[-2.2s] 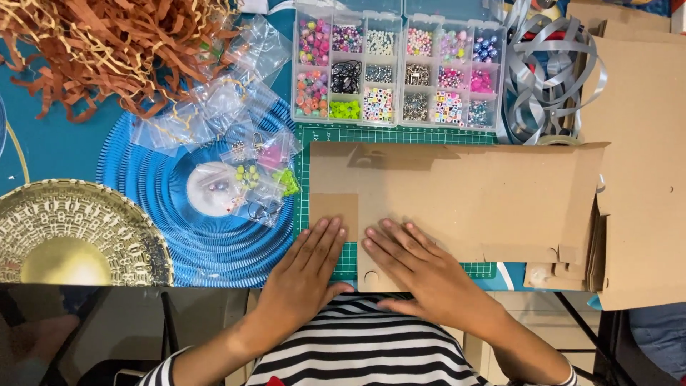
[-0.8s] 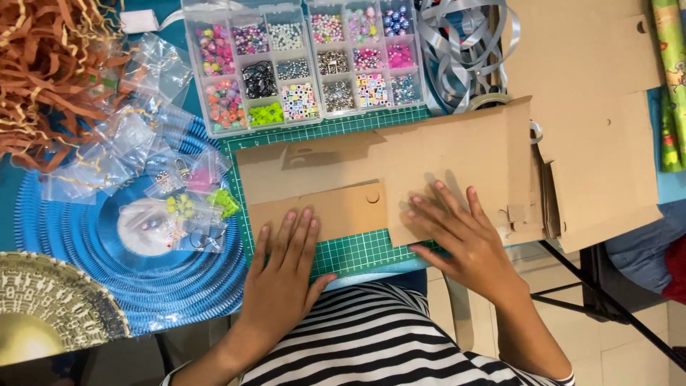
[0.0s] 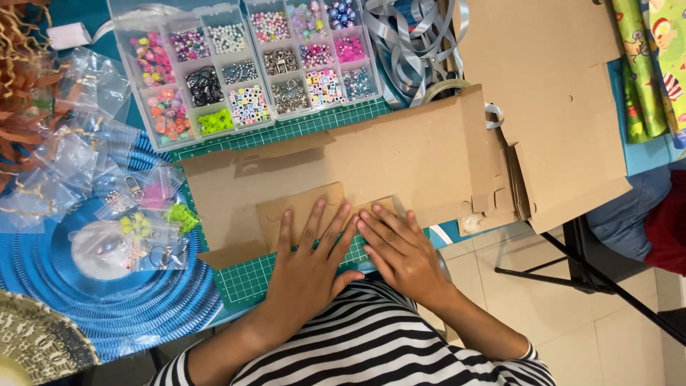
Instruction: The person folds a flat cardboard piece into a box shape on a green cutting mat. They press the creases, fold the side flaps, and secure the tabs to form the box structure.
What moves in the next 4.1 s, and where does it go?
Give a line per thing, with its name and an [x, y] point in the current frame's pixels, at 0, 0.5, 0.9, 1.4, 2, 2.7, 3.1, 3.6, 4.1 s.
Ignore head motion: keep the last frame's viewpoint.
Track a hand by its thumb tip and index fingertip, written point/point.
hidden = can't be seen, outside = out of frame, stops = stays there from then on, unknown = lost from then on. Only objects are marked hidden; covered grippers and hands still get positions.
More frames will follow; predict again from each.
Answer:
brown cardboard box blank: [338, 175] [331, 174] [331, 174] [332, 170] [331, 169] [341, 180] [332, 189] [344, 190] [308, 183]
left hand: [370, 276]/[360, 214] [367, 277]/[356, 216] [402, 277]/[405, 216] [403, 266]/[403, 209] [404, 267]/[404, 211] [368, 319]/[372, 290] [231, 284]/[214, 276] [322, 320]/[320, 322] [368, 308]/[379, 304]
right hand: [367, 244]/[359, 224] [433, 223]/[428, 210] [422, 191]/[428, 177] [423, 226]/[422, 193] [469, 190]/[484, 190] [450, 211]/[473, 174] [446, 219]/[462, 178] [505, 138]/[512, 129] [373, 99]/[395, 59]

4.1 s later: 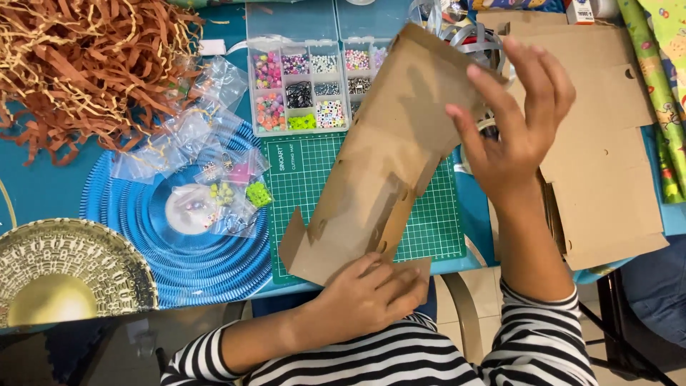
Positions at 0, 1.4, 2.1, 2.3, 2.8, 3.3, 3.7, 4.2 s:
brown cardboard box blank: [384, 161] [348, 122] [345, 134] [343, 135] [354, 131] [356, 126] [356, 121] [360, 120]
left hand: [412, 286]/[423, 280] [293, 84]/[279, 52] [258, 194]/[274, 183] [252, 216]/[279, 182] [282, 203]/[288, 188] [311, 268]/[316, 195] [318, 246]/[306, 187] [314, 244]/[304, 192]
right hand: [449, 100]/[472, 71] [403, 125]/[407, 76] [382, 234]/[397, 182] [377, 258]/[380, 191] [297, 265]/[303, 272] [304, 238]/[323, 233] [399, 194]/[412, 176] [473, 230]/[439, 182]

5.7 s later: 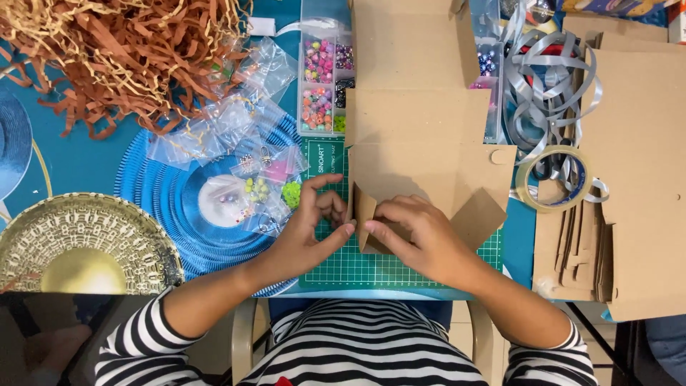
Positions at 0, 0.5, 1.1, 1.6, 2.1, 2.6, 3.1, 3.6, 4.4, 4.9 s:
brown cardboard box blank: [418, 131] [417, 123] [408, 123] [405, 126] [404, 125] [412, 117] [409, 119] [412, 122] [419, 132] [418, 129]
left hand: [349, 225]/[341, 177] [352, 232]/[339, 189] [349, 233]/[338, 195] [347, 235]/[334, 202] [347, 234]/[332, 198] [340, 222]/[333, 193] [353, 232]/[342, 202] [351, 239]/[367, 229] [333, 210]/[357, 229] [336, 214]/[352, 210]
right hand: [369, 224]/[373, 229] [366, 217]/[369, 219] [361, 220]/[361, 219] [357, 235]/[353, 221] [354, 235]/[351, 222] [363, 220]/[361, 210] [358, 231]/[352, 207] [354, 236]/[361, 225] [389, 235]/[394, 241] [537, 253]/[529, 251]

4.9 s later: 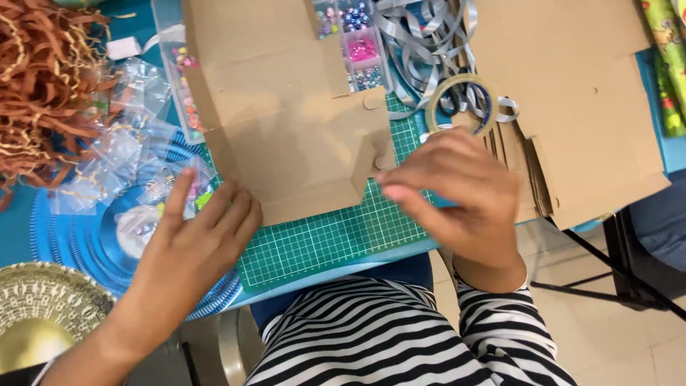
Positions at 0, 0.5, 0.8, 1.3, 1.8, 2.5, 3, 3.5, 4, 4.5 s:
brown cardboard box blank: [279, 102] [280, 102] [272, 97] [264, 99] [270, 98] [271, 96] [266, 98] [266, 105] [251, 108] [252, 115]
left hand: [222, 212]/[240, 202] [367, 181]/[356, 159] [375, 184]/[350, 159] [343, 167]/[331, 137] [349, 186]/[349, 147] [355, 190]/[347, 142] [355, 186]/[338, 134] [361, 189]/[343, 187] [284, 188]/[274, 164] [215, 133]/[205, 127]
right hand: [385, 189]/[381, 190] [381, 148]/[397, 157] [374, 157]/[384, 160] [363, 171]/[364, 175] [357, 172]/[357, 179] [351, 185]/[351, 184] [351, 185]/[352, 177] [358, 164]/[361, 156] [372, 131]/[364, 130] [351, 141]/[335, 104]

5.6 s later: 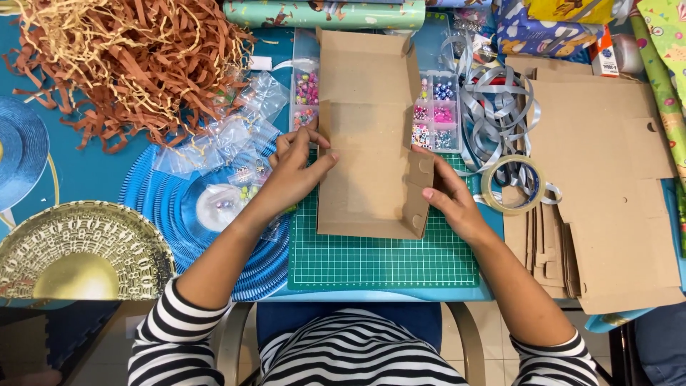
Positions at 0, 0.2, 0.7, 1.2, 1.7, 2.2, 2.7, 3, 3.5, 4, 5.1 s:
brown cardboard box blank: [370, 137] [370, 138] [372, 136] [389, 164] [396, 177] stops
left hand: [333, 160]/[325, 152] [332, 157]/[323, 149] [322, 145]/[309, 129] [346, 180]/[340, 168] [347, 180]/[352, 181] [353, 221]/[348, 220] [342, 222]/[350, 223] [339, 223]/[345, 229] [346, 221]/[342, 232] [349, 223]/[338, 233] [352, 218]/[343, 226]
right hand: [422, 188]/[415, 146] [423, 191]/[417, 149] [424, 189]/[422, 148] [397, 216]/[384, 205] [364, 188]/[354, 194] [365, 205]/[358, 202] [360, 213]/[356, 208] [360, 218]/[358, 214] [355, 222]/[353, 218] [357, 219]/[352, 219] [361, 214]/[356, 199]

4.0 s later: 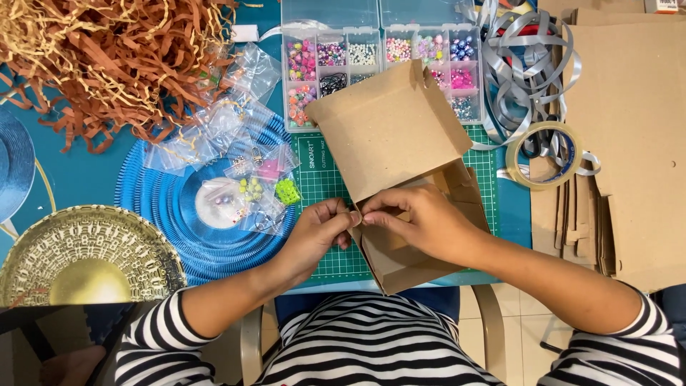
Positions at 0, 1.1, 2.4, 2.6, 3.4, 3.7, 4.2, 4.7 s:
brown cardboard box blank: [405, 176] [409, 173] [412, 175] [412, 177] [379, 154] [375, 162] stops
left hand: [358, 216]/[347, 227] [361, 211]/[352, 219] [352, 206]/[372, 215] [359, 206]/[356, 225] [381, 197]/[392, 184] [434, 152]/[416, 158] [425, 170]/[415, 174] [415, 188]/[426, 173]
right hand: [367, 216]/[360, 214] [371, 211]/[364, 194] [441, 198]/[433, 188] [474, 175]/[479, 149] [437, 170]/[436, 155] [434, 175]/[433, 159] [435, 177]/[437, 156] [433, 182]/[437, 159]

